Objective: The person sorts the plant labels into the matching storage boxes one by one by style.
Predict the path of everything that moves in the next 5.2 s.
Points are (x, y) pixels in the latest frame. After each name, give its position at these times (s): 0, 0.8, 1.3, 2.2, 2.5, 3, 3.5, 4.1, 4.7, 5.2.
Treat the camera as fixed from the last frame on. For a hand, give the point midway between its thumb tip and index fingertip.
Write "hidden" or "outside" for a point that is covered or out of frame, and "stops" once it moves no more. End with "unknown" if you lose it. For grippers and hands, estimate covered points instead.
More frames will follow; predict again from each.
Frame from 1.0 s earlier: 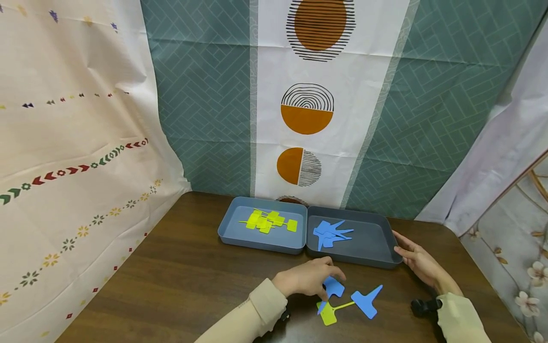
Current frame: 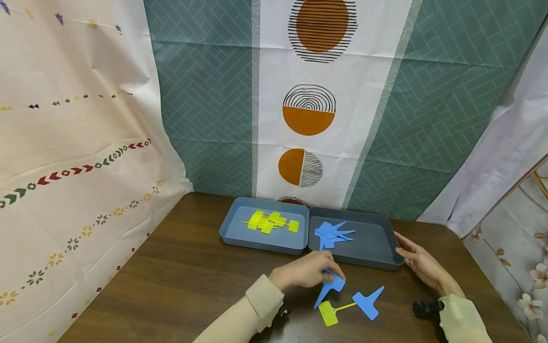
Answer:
blue T-shaped plant label: (331, 283) (336, 273) (337, 266) (341, 244) (342, 229) (346, 213) (350, 220) (350, 238) stops
left hand: (337, 281) (338, 268) (337, 261) (340, 238) (343, 224) (347, 208) (355, 214) (357, 215) (360, 231) (363, 254)

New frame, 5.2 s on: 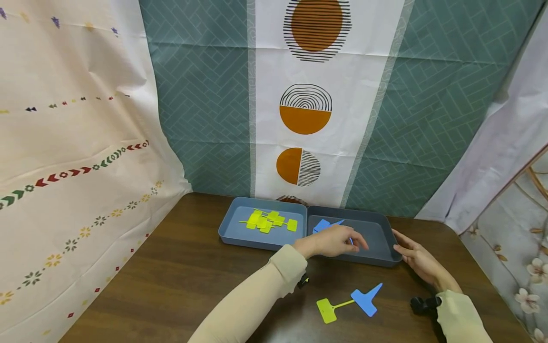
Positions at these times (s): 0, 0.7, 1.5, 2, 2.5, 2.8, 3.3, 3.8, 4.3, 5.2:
blue T-shaped plant label: (366, 299) (366, 299) (368, 299) (368, 298) (369, 299) (371, 300) (367, 293) (363, 278) (358, 265) (346, 248)
left hand: (360, 252) (368, 282) (368, 297) (365, 305) (364, 304) (366, 300) (365, 289) (366, 271) (361, 258) (346, 241)

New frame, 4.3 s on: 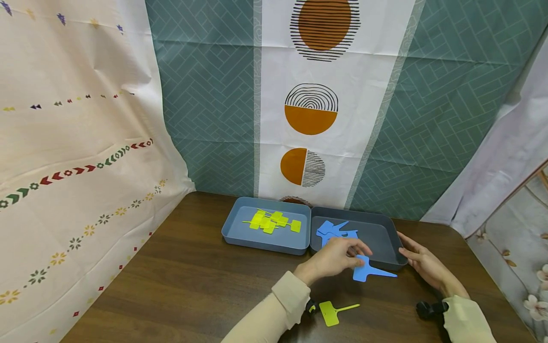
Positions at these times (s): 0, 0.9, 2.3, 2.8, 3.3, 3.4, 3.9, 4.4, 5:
blue T-shaped plant label: (366, 270) (354, 252) (340, 225) (332, 232) stops
left hand: (366, 261) (351, 244) (344, 214) (343, 216) (347, 216) (349, 216) (352, 237) (345, 261) (336, 295)

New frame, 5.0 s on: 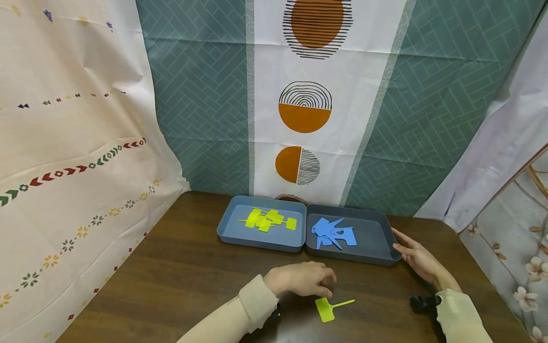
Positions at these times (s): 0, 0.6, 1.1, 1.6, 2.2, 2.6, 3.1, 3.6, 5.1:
yellow-green T-shaped plant label: (328, 308) (329, 308) (330, 305) (330, 297) (321, 267) (316, 255) (299, 237) (278, 222) (274, 222)
left hand: (331, 292) (329, 312) (331, 312) (333, 300) (323, 270) (317, 257) (300, 235) (276, 219) (275, 206)

